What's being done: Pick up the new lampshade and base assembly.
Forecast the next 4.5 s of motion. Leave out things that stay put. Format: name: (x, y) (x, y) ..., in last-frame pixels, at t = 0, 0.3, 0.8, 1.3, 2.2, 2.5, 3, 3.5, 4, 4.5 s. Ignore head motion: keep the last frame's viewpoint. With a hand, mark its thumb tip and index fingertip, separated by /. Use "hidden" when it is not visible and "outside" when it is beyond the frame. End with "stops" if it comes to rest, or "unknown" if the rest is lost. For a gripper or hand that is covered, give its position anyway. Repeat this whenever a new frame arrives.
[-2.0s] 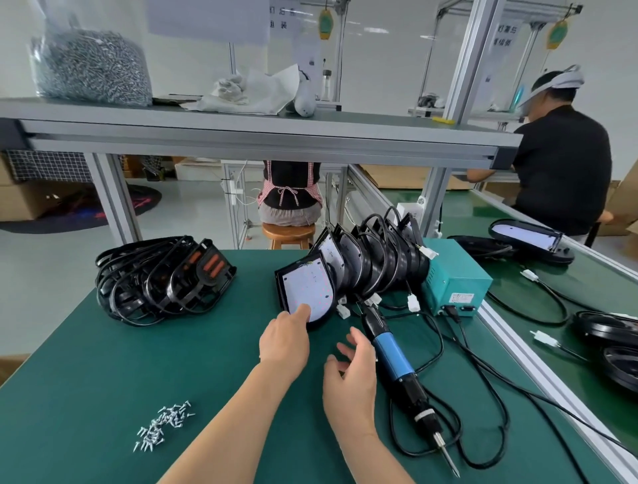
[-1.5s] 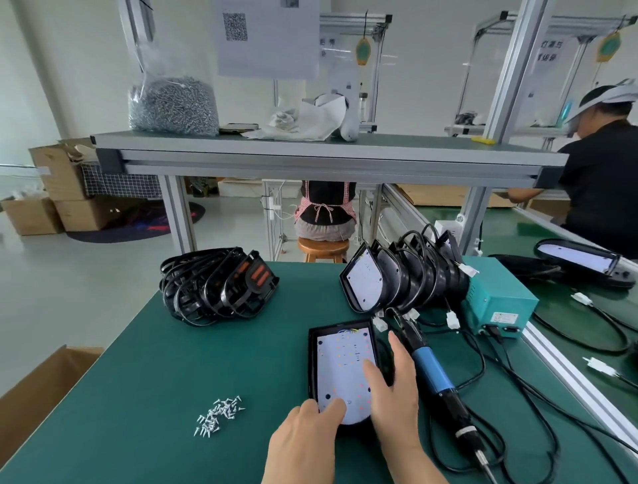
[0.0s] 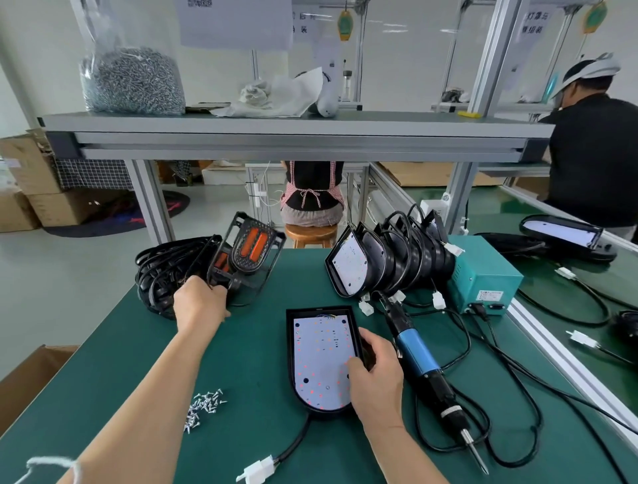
black lamp base with white LED board: (324, 360) (324, 360) (333, 385) (338, 390) (354, 410) (359, 408) (357, 409) (346, 421) (341, 430) (341, 430)
black lampshade frame with orange strips: (245, 256) (272, 295) (331, 363) (336, 377) (353, 397) (358, 397) (357, 397) (345, 409) (340, 421) (340, 421)
left hand: (210, 295)/(216, 303) (262, 344)/(255, 323) (298, 392)/(314, 367) (302, 392)/(294, 399) (320, 398)/(308, 417) (270, 408)/(263, 401) (276, 388)/(260, 405) (218, 365)/(223, 356) (224, 386)/(220, 384) (216, 384)/(221, 385)
right hand: (355, 362)/(357, 329) (353, 361)/(357, 321) (363, 376)/(352, 347) (364, 387)/(367, 345) (390, 408)/(377, 359) (395, 414)/(377, 370) (391, 412)/(375, 372) (382, 427)/(364, 379) (398, 376)/(398, 347) (403, 361)/(428, 350)

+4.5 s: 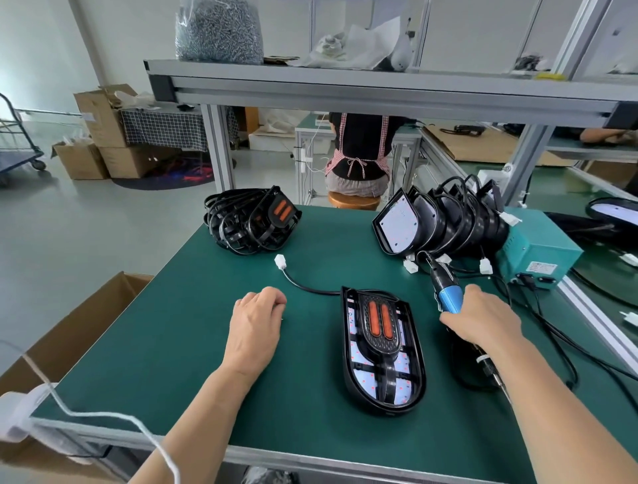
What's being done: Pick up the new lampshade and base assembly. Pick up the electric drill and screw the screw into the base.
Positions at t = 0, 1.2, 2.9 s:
blue and black electric screwdriver: (460, 313) (540, 281) (545, 285)
left hand: (276, 307)/(280, 308) (392, 323)/(400, 316) (402, 325)/(405, 304)
right hand: (444, 315)/(470, 308) (533, 239)/(533, 248) (541, 249)/(547, 256)

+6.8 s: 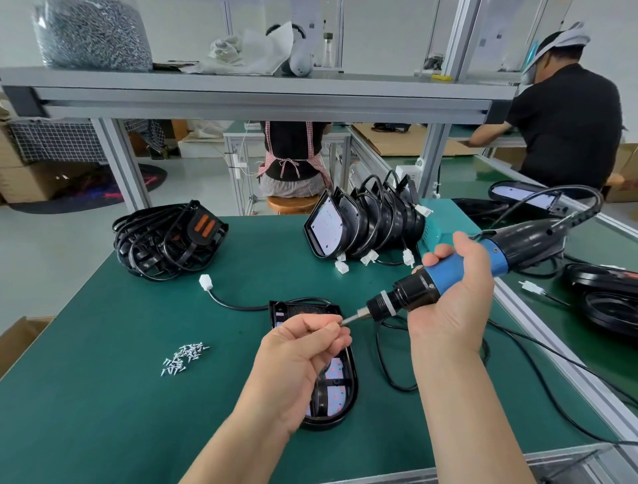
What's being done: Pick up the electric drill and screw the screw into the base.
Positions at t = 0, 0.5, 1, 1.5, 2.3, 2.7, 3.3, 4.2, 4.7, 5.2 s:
black lampshade frame with orange strips: (325, 369) (325, 369) (325, 369) (312, 354) stops
blue and black electric screwdriver: (461, 269) (452, 279) (446, 262) (404, 237) (368, 232) (360, 228) (364, 232) (356, 232) (337, 235) (423, 243)
small silver screw: (340, 323) (329, 318) (325, 317) (334, 316) (331, 317) (332, 314) (332, 319) (330, 315) hidden hidden
left hand: (338, 330)/(339, 323) (335, 321)/(324, 290) (324, 328)/(305, 296) (316, 329)/(287, 323) (313, 330)/(292, 314) (312, 327)/(295, 307) (315, 332)/(295, 311) (313, 332)/(293, 310) (312, 331)/(289, 309) (288, 308)/(274, 311)
right hand: (451, 237)/(450, 243) (443, 244)/(448, 253) (435, 230)/(443, 238) (383, 218)/(395, 221) (347, 222)/(356, 222) (338, 219)/(347, 217) (343, 222)/(351, 220) (334, 226)/(343, 224) (312, 232)/(317, 227) (406, 222)/(416, 222)

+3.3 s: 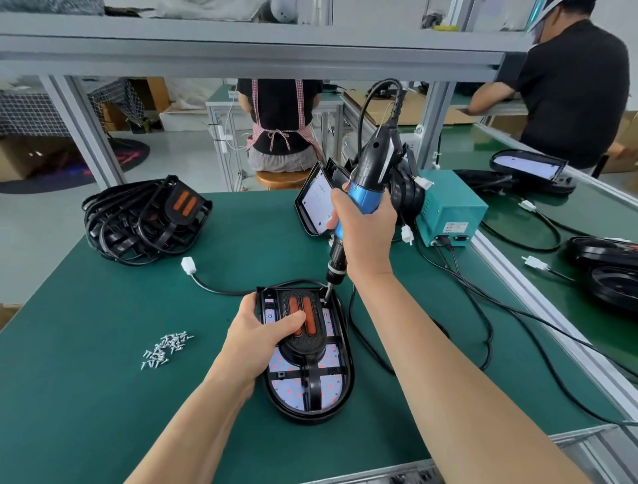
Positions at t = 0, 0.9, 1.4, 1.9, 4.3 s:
black lampshade frame with orange strips: (304, 341) (305, 340) (304, 342) (305, 339) (313, 356)
blue and black electric screwdriver: (359, 208) (350, 207) (329, 211) (427, 219) (452, 264)
left hand: (308, 318)/(286, 295) (305, 317)/(283, 294) (303, 317)/(279, 293) (277, 294)/(263, 296) (311, 326)/(318, 305)
right hand: (336, 196)/(345, 194) (325, 201)/(335, 199) (300, 208)/(307, 203) (408, 195)/(419, 194) (439, 225)/(446, 237)

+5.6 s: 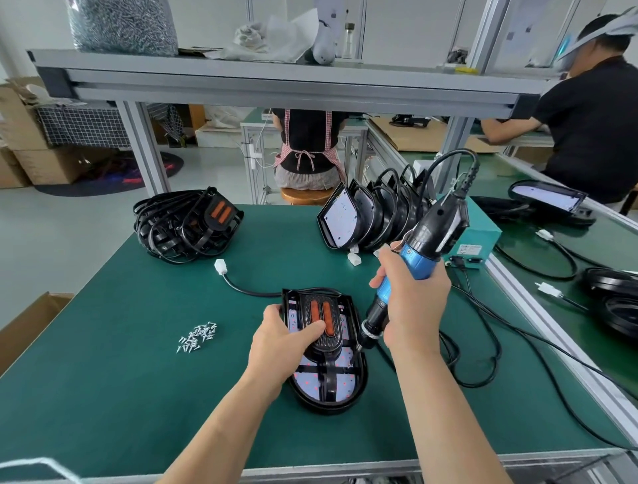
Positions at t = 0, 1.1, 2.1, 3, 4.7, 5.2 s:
blue and black electric screwdriver: (410, 269) (390, 274) (424, 270) (421, 276) (451, 278) (453, 285)
left hand: (321, 321)/(288, 307) (328, 321)/(303, 321) (248, 300)/(245, 302) (216, 314)/(211, 317) (300, 335)/(303, 328) (319, 344)/(319, 341)
right hand: (382, 251)/(392, 253) (360, 268)/(371, 270) (399, 246)/(409, 240) (400, 252)/(410, 248) (440, 246)/(445, 247) unknown

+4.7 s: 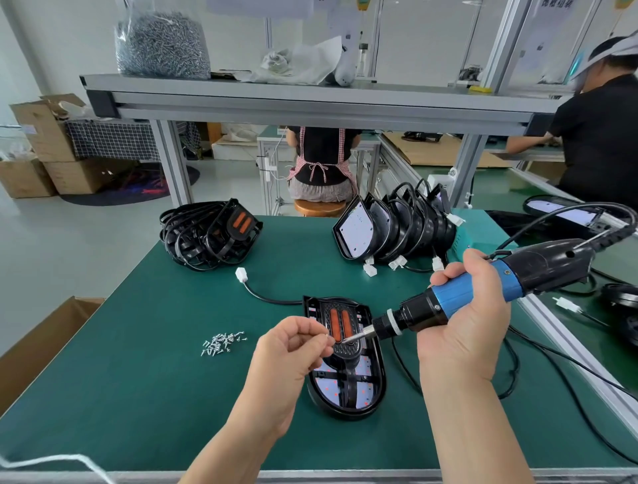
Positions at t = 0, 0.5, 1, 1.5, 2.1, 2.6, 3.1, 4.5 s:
blue and black electric screwdriver: (471, 288) (472, 295) (473, 301) (468, 296) (467, 295) (468, 296) (460, 298) (437, 299)
small silver screw: (330, 342) (341, 345) (348, 344) (343, 339) (345, 337) (347, 339) (347, 344) hidden
left hand: (321, 341)/(324, 335) (340, 350)/(341, 347) (342, 351)/(350, 350) (337, 343)/(353, 320) (341, 337)/(356, 325) (348, 337)/(360, 322) (350, 345)/(359, 328) (336, 353)/(348, 338)

